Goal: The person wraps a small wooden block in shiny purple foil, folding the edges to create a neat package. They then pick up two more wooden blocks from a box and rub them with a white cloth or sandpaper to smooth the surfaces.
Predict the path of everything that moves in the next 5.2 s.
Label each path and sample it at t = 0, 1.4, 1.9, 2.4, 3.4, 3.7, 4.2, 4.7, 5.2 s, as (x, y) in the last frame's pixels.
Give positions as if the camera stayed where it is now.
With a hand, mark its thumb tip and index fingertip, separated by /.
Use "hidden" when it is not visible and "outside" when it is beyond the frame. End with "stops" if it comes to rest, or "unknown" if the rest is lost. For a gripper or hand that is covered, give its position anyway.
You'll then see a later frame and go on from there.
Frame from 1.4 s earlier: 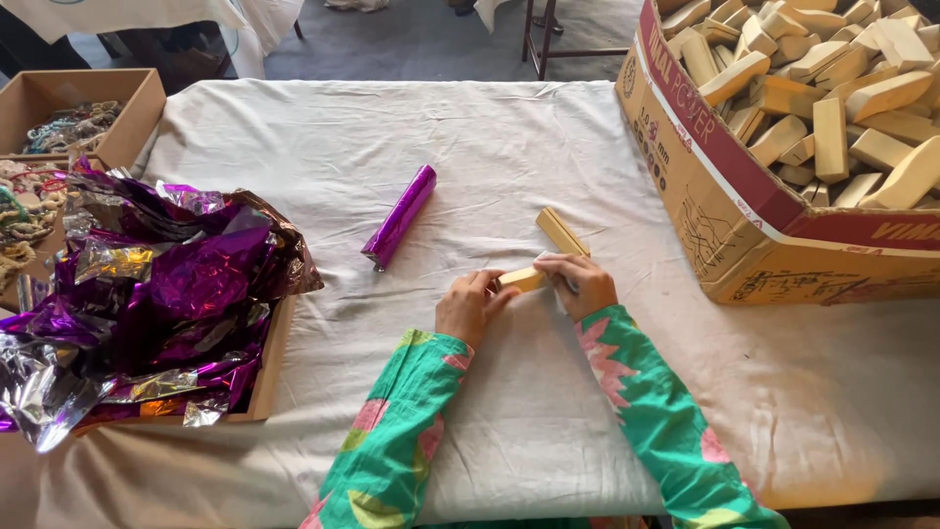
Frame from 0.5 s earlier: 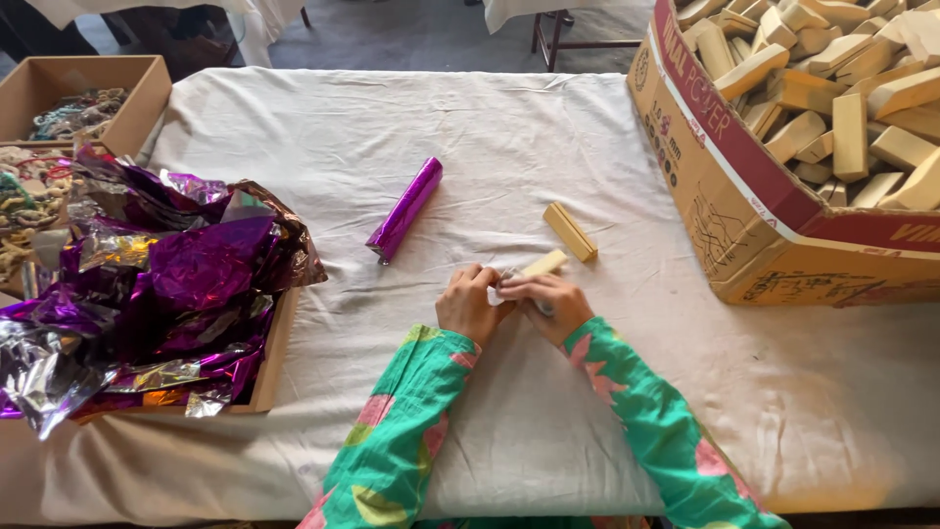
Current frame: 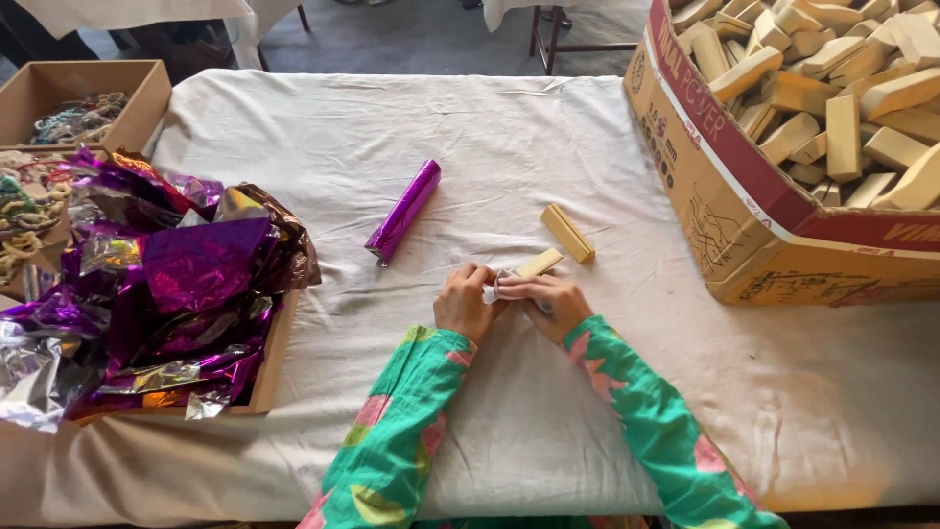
small white piece of sandpaper: (492, 291) (488, 290) (487, 289) (505, 281) (538, 267) (488, 293) (501, 284) (506, 281) (535, 265)
right hand: (528, 297)/(509, 285) (525, 297)/(499, 283) (528, 297)/(502, 280) (536, 288)/(512, 269) (546, 280)/(527, 266) (523, 296)/(501, 278) (525, 296)/(505, 280) (531, 292)/(510, 275) (539, 283)/(520, 268)

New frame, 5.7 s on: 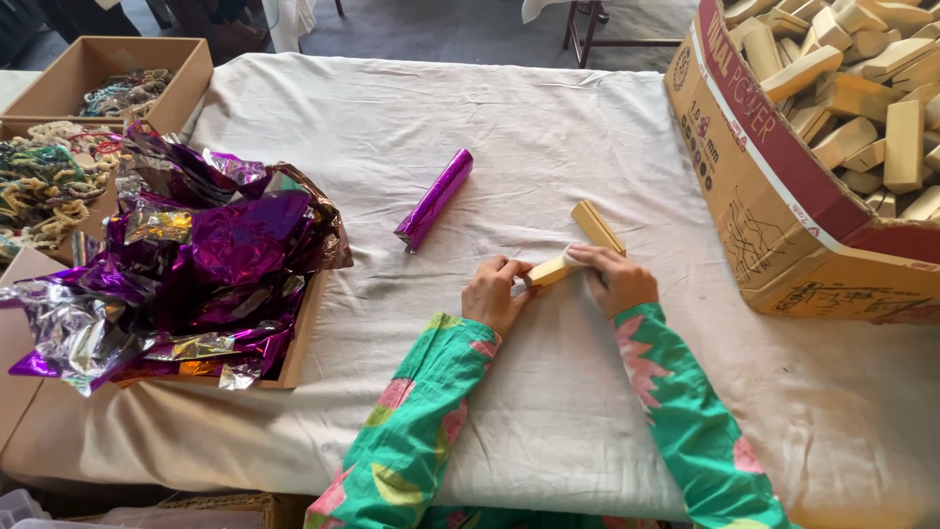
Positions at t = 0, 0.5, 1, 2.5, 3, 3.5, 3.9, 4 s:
small white piece of sandpaper: (576, 259) (580, 254) (574, 259) (557, 274) (551, 271) (536, 279) stops
right hand: (582, 272)/(565, 255) (587, 266)/(573, 250) (585, 272)/(568, 252) (569, 284)/(552, 266) (574, 286)/(548, 264) (567, 292)/(542, 273) (566, 291)/(540, 272) (557, 292)/(533, 276)

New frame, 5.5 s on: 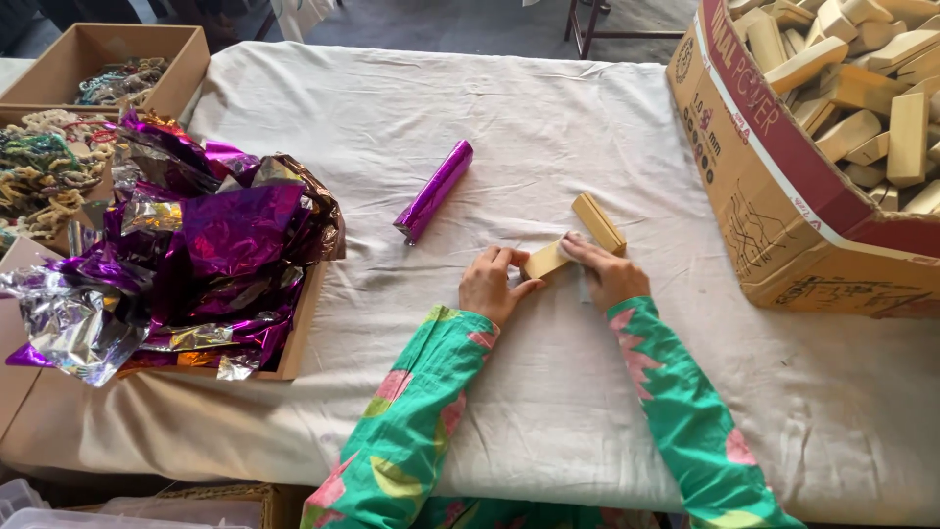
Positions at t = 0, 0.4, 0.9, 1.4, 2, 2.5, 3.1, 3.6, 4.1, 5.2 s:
small white piece of sandpaper: (568, 248) (554, 256) (563, 251) (568, 250) (554, 265) (542, 269) (536, 261) (545, 257) (536, 266) (579, 241)
right hand: (578, 268)/(557, 245) (571, 278)/(546, 254) (576, 274)/(550, 251) (582, 268)/(559, 246) (576, 277)/(551, 253) (570, 281)/(547, 257) (562, 277)/(538, 255) (567, 277)/(544, 252) (565, 282)/(535, 260) (592, 259)/(571, 238)

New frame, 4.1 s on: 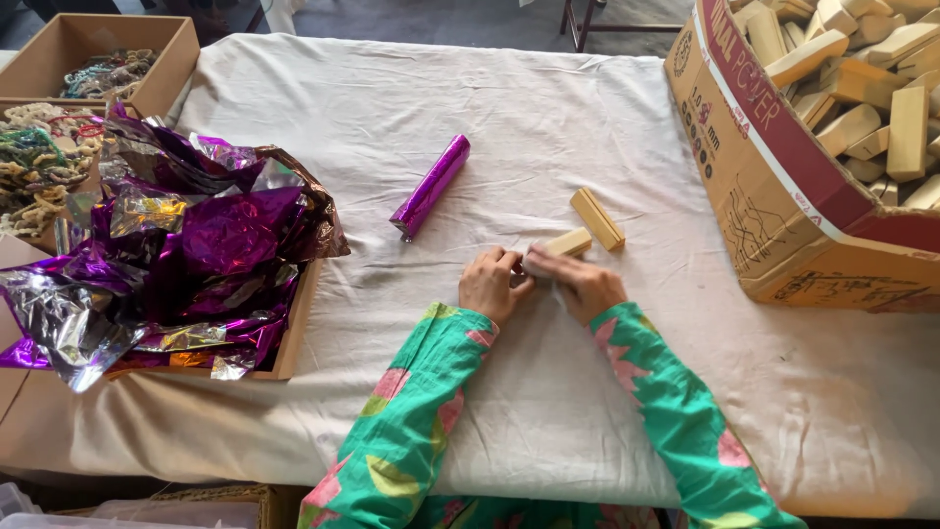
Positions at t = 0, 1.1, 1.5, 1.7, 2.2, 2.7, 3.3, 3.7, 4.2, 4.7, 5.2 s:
pale wooden block: (560, 247) (554, 251) (554, 250) (560, 244) (553, 245) (528, 228) (517, 228) stops
grooved wooden block: (596, 219) (596, 219) (596, 219) (596, 219) (596, 219) (596, 216) (582, 234) (560, 262) (562, 266) (560, 260) (549, 250)
small white piece of sandpaper: (533, 262) (576, 235) (579, 233) (541, 259) (624, 228) (600, 232) (621, 246) (606, 262) (597, 239) (555, 269) (528, 268)
left hand: (533, 276)/(518, 266) (534, 274)/(521, 264) (534, 274)/(521, 265) (532, 274)/(522, 264) (535, 270)/(522, 262) (505, 259)/(502, 236) (505, 251)/(485, 209) (541, 270)/(537, 245) (541, 269)/(529, 262) (538, 283)/(530, 263) (535, 279)/(521, 240)
right hand: (563, 277)/(532, 255) (589, 254)/(568, 232) (588, 253)/(568, 231) (569, 270)/(545, 250) (626, 238)/(619, 211) (591, 245)/(591, 222) (599, 246)/(602, 237) (585, 266)/(584, 255) (591, 249)/(590, 233) (560, 278)/(546, 255) (550, 283)/(531, 258)

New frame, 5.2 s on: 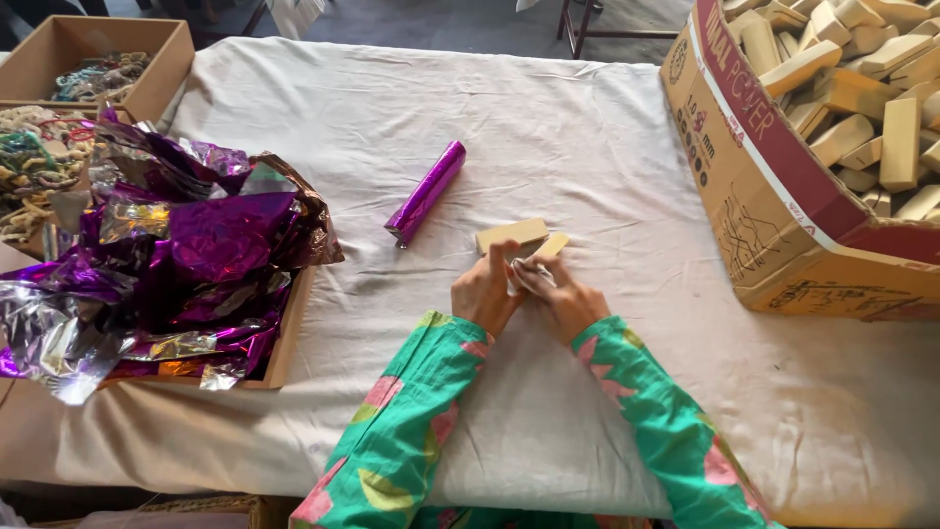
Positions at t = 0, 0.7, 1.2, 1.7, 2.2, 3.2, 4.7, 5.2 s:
small white piece of sandpaper: (521, 275) (583, 252) (569, 259) (533, 272) (518, 275) (566, 257) (554, 263) (567, 255)
right hand: (544, 290)/(525, 265) (590, 270)/(577, 240) (576, 270)/(555, 250) (566, 289)/(536, 265) (552, 287)/(526, 271) (578, 271)/(554, 254) (566, 280)/(542, 259) (579, 270)/(554, 252)

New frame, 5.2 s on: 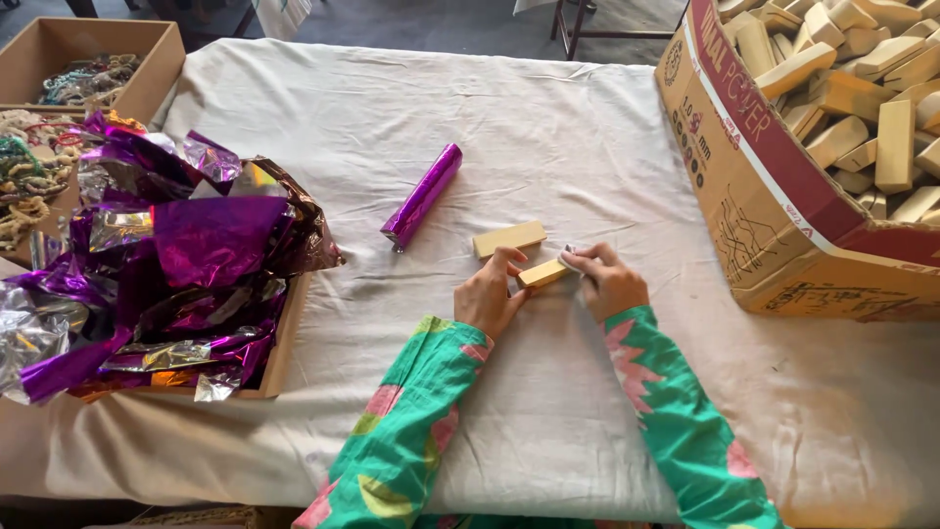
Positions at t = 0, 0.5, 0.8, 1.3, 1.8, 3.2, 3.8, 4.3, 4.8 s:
small white piece of sandpaper: (568, 260) (559, 264) (574, 256) (562, 263) (558, 261) (555, 262) (541, 271) (567, 260) (570, 255)

